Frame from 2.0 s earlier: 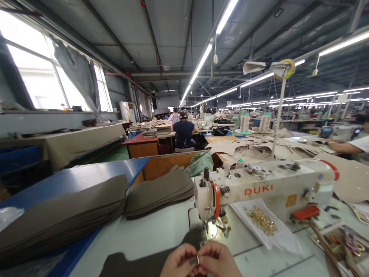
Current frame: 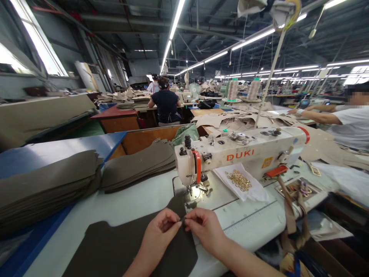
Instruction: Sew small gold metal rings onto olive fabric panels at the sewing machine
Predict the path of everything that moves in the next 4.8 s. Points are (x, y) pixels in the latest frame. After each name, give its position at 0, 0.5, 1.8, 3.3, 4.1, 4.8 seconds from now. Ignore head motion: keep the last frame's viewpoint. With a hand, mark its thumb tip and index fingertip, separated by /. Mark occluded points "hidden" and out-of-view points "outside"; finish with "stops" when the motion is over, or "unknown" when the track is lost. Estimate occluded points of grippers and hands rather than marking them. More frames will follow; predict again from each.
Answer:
olive fabric panel: (133, 246) (133, 246) (133, 246) (133, 246) (140, 257) (142, 257)
small gold ring with fabric loop: (183, 221) (185, 218) (184, 212) stops
left hand: (180, 224)/(175, 224) (182, 220)/(179, 218) (182, 214)/(185, 219) (184, 212)/(186, 216) stops
right hand: (185, 221)/(184, 223) (191, 220)/(187, 225) (187, 210)/(187, 215) (194, 216)/(190, 215) (189, 232)/(189, 232) (189, 231)/(189, 232)

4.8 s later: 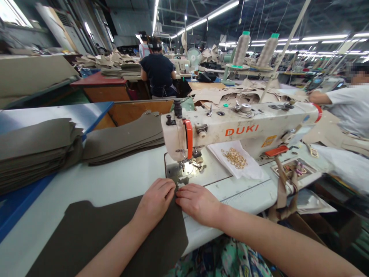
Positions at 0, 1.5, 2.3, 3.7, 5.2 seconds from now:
olive fabric panel: (118, 235) (116, 235) (120, 228) (138, 195) (137, 199)
small gold ring with fabric loop: (175, 189) (175, 185) (178, 183) (182, 169) (182, 168)
left hand: (174, 187)/(176, 190) (173, 188)/(177, 190) (176, 185)/(179, 188) (180, 168)/(183, 172) (180, 168)/(182, 171)
right hand: (177, 205)/(177, 205) (179, 202)/(177, 197) (181, 194)/(181, 194) (184, 179)/(185, 180) (184, 180)/(184, 179)

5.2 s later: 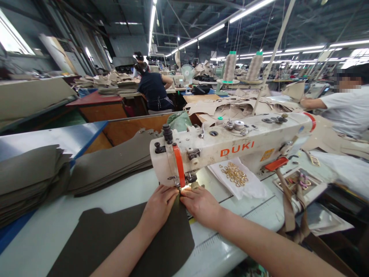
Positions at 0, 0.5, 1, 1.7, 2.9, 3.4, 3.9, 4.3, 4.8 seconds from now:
olive fabric panel: (127, 239) (124, 243) (126, 236) (131, 227) (108, 272) (95, 199) (83, 139) (109, 159) (110, 160)
small gold ring with fabric loop: (179, 192) (179, 192) (178, 191) (177, 189) (172, 210) hidden hidden hidden hidden
left hand: (176, 192)/(180, 195) (175, 195)/(180, 193) (170, 204)/(179, 195) (171, 202)/(179, 194) (167, 225)/(173, 212) unknown
right hand: (182, 205)/(182, 204) (184, 207)/(183, 208) (181, 208)/(184, 210) (181, 206)/(184, 207) (176, 231)/(178, 232) (176, 235)/(172, 234) (177, 227)/(171, 228) (176, 225)/(177, 222) (181, 226)/(176, 227)

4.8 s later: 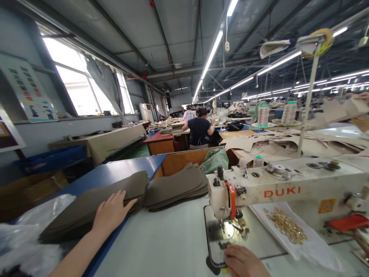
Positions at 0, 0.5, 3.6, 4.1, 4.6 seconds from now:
left hand: (133, 197)/(124, 191) (123, 200)/(124, 203) unknown
right hand: (230, 262)/(224, 263) (231, 262)/(224, 264) (261, 239)/(255, 240) (259, 207)/(260, 200) (262, 207)/(262, 210)

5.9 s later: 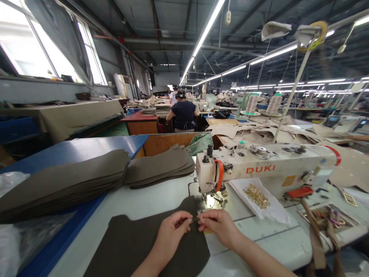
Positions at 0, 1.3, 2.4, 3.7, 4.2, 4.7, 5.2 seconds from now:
olive fabric panel: (150, 245) (150, 245) (150, 245) (151, 242) (155, 247) (157, 250) (157, 252)
small gold ring with fabric loop: (195, 219) (195, 219) (195, 225) (202, 226) (197, 216) (199, 213) (200, 211)
left hand: (192, 220)/(192, 220) (194, 219)/(194, 219) (191, 228)/(189, 229) (191, 213)/(191, 205) (194, 225)/(193, 210) (197, 216)/(200, 220) (197, 215)/(200, 219)
right hand: (199, 221)/(196, 221) (195, 218)/(196, 218) (196, 225)/(198, 227) (209, 228)/(210, 231) (198, 216)/(201, 219) (199, 214)/(201, 218) (206, 216)/(203, 219)

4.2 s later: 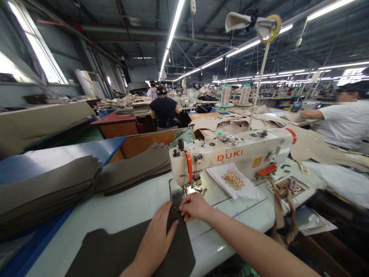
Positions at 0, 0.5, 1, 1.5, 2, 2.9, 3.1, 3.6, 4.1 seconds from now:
left hand: (173, 220)/(173, 205) (176, 210)/(180, 214) (176, 210)/(180, 212) (177, 208)/(180, 212) (177, 208)/(180, 211) (178, 209)/(180, 216) stops
right hand: (178, 210)/(180, 212) (179, 208)/(180, 212) (185, 209)/(183, 212) (185, 211)/(184, 213) (186, 211)/(186, 213) (185, 226)/(189, 226) (184, 225)/(184, 225) stops

